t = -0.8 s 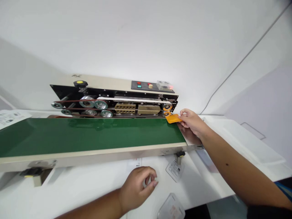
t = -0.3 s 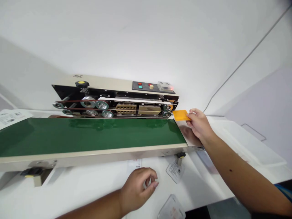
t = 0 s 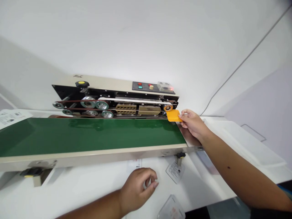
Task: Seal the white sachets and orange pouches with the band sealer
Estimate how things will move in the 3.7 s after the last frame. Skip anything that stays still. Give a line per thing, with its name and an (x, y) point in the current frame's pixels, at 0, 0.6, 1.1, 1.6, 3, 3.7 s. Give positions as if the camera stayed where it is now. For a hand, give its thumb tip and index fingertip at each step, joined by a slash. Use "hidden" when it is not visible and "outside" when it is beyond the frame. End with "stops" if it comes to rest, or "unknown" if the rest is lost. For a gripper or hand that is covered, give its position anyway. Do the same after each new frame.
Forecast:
orange pouch: (174, 116) (161, 117) stops
white printed sachet: (135, 164) (135, 164) hidden hidden (155, 166) (176, 114)
left hand: (155, 182)/(155, 183) (158, 196)/(156, 200) outside (161, 214)/(160, 218) (152, 173)/(150, 174) (157, 186)/(156, 185)
right hand: (178, 115)/(183, 115) (173, 150)/(171, 150) (141, 179)/(131, 166) (140, 184)/(132, 171) (156, 172)/(156, 173) (178, 119)/(180, 119)

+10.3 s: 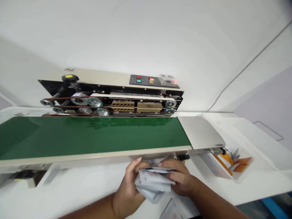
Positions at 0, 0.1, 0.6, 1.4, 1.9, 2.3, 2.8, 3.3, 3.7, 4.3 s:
bunch of white sachets and orange pouches: (154, 182) (154, 181) (154, 177) (154, 186) (163, 186) stops
left hand: (151, 185)/(137, 157) (150, 184)/(142, 157) (148, 181)/(150, 166) (152, 181)/(156, 181) (149, 178)/(157, 180) (154, 179)/(162, 180) (153, 182)/(161, 177) (153, 183)/(161, 176) (157, 203)/(166, 182) (159, 195)/(171, 186)
right hand: (167, 178)/(164, 179) (166, 179)/(163, 179) (168, 190)/(166, 177) (155, 204)/(148, 198) unknown

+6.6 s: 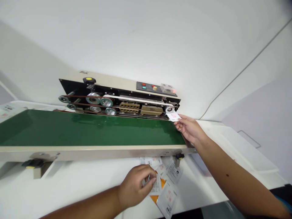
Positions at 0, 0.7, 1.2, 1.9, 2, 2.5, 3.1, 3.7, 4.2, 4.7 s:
white sachet with red stamp: (173, 115) (120, 109) (120, 109) (120, 109) (120, 109) (120, 109) (120, 109) (120, 109) (120, 109) hidden
white sachet with red stamp: hidden hidden (159, 162) (155, 169) (151, 171) (153, 163) (163, 171) (186, 149) (178, 116) (164, 116)
left hand: (153, 178)/(155, 182) (154, 179)/(155, 184) (155, 205)/(164, 180) (151, 172)/(152, 177) (152, 173)/(153, 174) (150, 170)/(152, 171) (155, 172)/(153, 178) (158, 185)/(158, 188) (160, 192)/(157, 195) (160, 192)/(157, 197)
right hand: (177, 120)/(174, 116) (176, 119)/(181, 116) (162, 164)/(163, 167) (154, 174)/(150, 168) (157, 169)/(153, 167) (159, 166)/(156, 168) (164, 175)/(164, 176) (185, 147)/(182, 146) (180, 121)/(179, 119) (183, 126)/(184, 122)

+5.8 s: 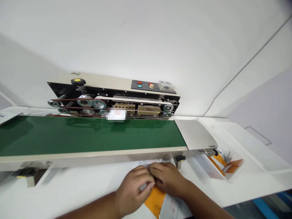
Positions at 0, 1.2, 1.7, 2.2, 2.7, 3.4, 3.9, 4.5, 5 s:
white printed sachet: hidden (155, 170) (152, 169) (186, 114) (181, 114) (174, 116) (173, 119) (154, 119) (154, 119)
left hand: (153, 182)/(154, 188) (148, 173)/(152, 174) (149, 173)/(152, 174) (152, 185)/(154, 175) (153, 188)/(156, 185) (153, 188)/(156, 187) (154, 186)/(156, 189) (154, 189)/(156, 177) (154, 192)/(160, 169)
right hand: (153, 181)/(147, 175) (159, 170)/(156, 168) (154, 176)/(155, 173) (188, 120)/(187, 120) (182, 120)/(182, 118) (177, 123)/(179, 122) (177, 124)/(177, 122) (175, 171)/(177, 174) (166, 203)/(166, 196)

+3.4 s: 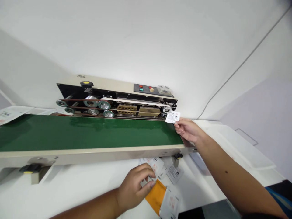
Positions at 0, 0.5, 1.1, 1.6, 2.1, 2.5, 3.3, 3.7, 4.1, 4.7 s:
white printed sachet: (173, 117) (171, 119) (155, 119) (155, 119) (155, 119) (155, 119) (155, 119) hidden hidden hidden
left hand: (154, 181)/(157, 181) (155, 180)/(156, 184) (154, 183)/(156, 173) (154, 188)/(160, 166) (151, 191)/(161, 170) (153, 176)/(158, 178) (146, 167)/(146, 172) (149, 169)/(149, 170) (150, 170)/(152, 171) (151, 172)/(152, 174)
right hand: (175, 123)/(177, 122) (175, 124)/(175, 123) (174, 163)/(176, 167) (166, 193)/(166, 189) (161, 204)/(163, 196) (162, 188)/(159, 187) (157, 171)/(154, 166) (163, 164)/(158, 164) (165, 166)/(158, 167) (165, 171)/(157, 169)

